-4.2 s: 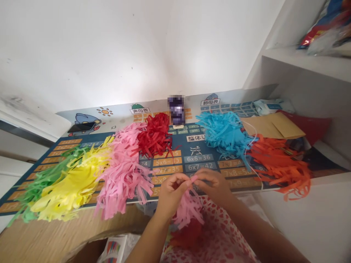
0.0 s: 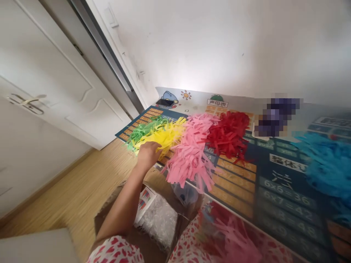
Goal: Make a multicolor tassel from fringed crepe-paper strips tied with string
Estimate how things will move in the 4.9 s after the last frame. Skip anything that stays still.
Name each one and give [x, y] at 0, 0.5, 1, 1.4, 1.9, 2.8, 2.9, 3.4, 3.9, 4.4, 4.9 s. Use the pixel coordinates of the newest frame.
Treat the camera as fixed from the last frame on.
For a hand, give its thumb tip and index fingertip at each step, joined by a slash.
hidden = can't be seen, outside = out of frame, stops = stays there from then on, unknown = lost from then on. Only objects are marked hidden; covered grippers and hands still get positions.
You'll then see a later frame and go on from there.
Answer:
yellow fringed paper sheet: hidden hidden hidden hidden hidden [146, 136] [143, 131] [132, 120] [257, 142] [279, 196] [271, 189]
left hand: [161, 149]/[161, 147] [160, 147]/[160, 149] [161, 148]/[162, 150] [160, 147]/[161, 150] [160, 147]/[158, 143] [142, 128]/[145, 126] [138, 123]/[140, 121] [159, 99]/[165, 94] [237, 154]/[242, 145] [260, 205]/[266, 196] [253, 199]/[262, 197]

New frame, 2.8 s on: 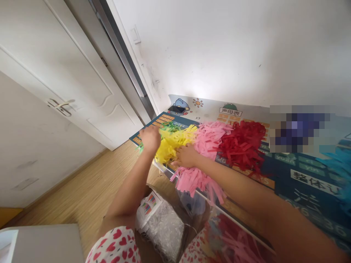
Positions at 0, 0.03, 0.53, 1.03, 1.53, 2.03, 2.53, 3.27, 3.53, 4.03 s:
yellow fringed paper sheet: [159, 140] [157, 136] [151, 126] [277, 156] [305, 219] [295, 210] [281, 204] [283, 204] [291, 205] [291, 205]
left hand: [157, 133]/[159, 131] [153, 128]/[155, 126] [176, 108]/[181, 103] [255, 167]/[260, 157] [280, 226]/[288, 217] [271, 219]/[282, 218] [262, 193]/[256, 191] [268, 193]/[270, 188] [269, 206]/[264, 203] [266, 202]/[266, 202]
right hand: [171, 163]/[176, 155] [172, 163]/[176, 155] [170, 153]/[168, 147] [285, 162]/[275, 146] outside/[330, 251] [310, 246]/[301, 228] [303, 209]/[302, 214] [300, 206]/[305, 207] [316, 228]/[308, 221] [316, 232]/[311, 228]

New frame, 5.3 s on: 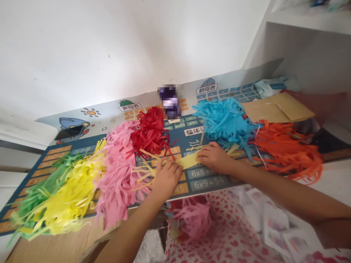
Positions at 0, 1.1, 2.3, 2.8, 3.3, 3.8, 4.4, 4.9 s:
left hand: [180, 170]/[183, 167] [175, 162]/[172, 165] [177, 168]/[179, 169] [175, 165]/[175, 167] [175, 164]/[174, 167] [186, 165]/[183, 167] [182, 167]/[181, 168] [179, 167]/[179, 169]
right hand: [199, 160]/[197, 161] [195, 154]/[199, 154] [196, 158]/[197, 160] [198, 156]/[202, 157] [198, 155]/[202, 156] [194, 159]/[197, 160] [195, 160]/[195, 162] [199, 159]/[201, 159]

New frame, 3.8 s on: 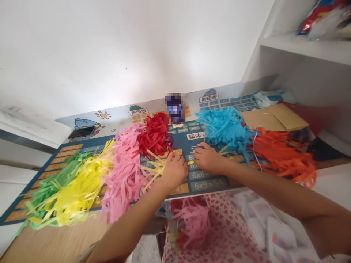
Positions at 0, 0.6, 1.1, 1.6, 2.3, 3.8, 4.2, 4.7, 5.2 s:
yellow fringed paper sheet: [190, 163] [189, 164] [190, 165] [191, 165] [193, 164] [181, 190] [182, 191] [178, 173] [180, 179]
left hand: [187, 166]/[185, 168] [184, 168]/[183, 169] [181, 168]/[181, 170] [181, 167]/[180, 170] [190, 169]/[190, 170] [179, 178]/[182, 169] [183, 180]/[184, 172] [188, 178]/[189, 178] [189, 183]/[193, 180]
right hand: [196, 161]/[198, 163] [196, 162]/[196, 164] [200, 162]/[202, 162] [200, 161]/[202, 161] [197, 163]/[200, 167] [186, 177]/[174, 171] [189, 175]/[188, 174] [194, 176]/[196, 176] [196, 178]/[197, 178]

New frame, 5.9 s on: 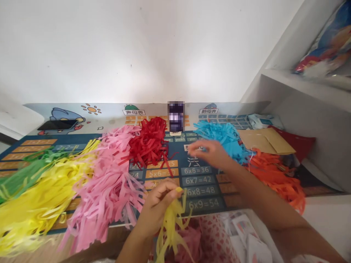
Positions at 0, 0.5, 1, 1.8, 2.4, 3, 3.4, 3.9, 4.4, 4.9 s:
yellow fringed paper sheet: [172, 221] [168, 218] [173, 216] [177, 225] [175, 225] [175, 224] [184, 225] [187, 220] [186, 225] [184, 228]
small twist tie: hidden hidden hidden hidden hidden [190, 165] [190, 191] [193, 196] hidden hidden
left hand: [177, 191]/[178, 196] [166, 185]/[169, 193] unknown
right hand: [191, 152]/[188, 151] [198, 135]/[196, 136] [176, 178]/[173, 180] [180, 185]/[177, 187] unknown

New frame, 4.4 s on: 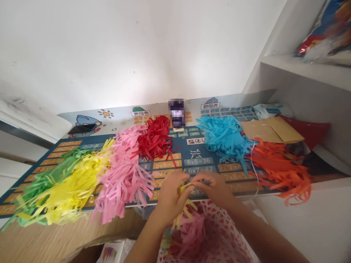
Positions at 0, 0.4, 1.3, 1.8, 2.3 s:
white string: [252, 164] [252, 164] [252, 164] [253, 153] [252, 154]
yellow fringed paper sheet: [185, 203] [183, 205] [190, 201] [195, 200] [186, 204]
left hand: [190, 185]/[190, 181] [188, 185]/[189, 186] [190, 179]/[191, 181] [195, 180]/[195, 182] [182, 178]/[179, 178]
right hand: [193, 181]/[192, 185] [196, 179]/[196, 183] [194, 175]/[192, 178] [256, 114]/[257, 118] [247, 116]/[246, 120]

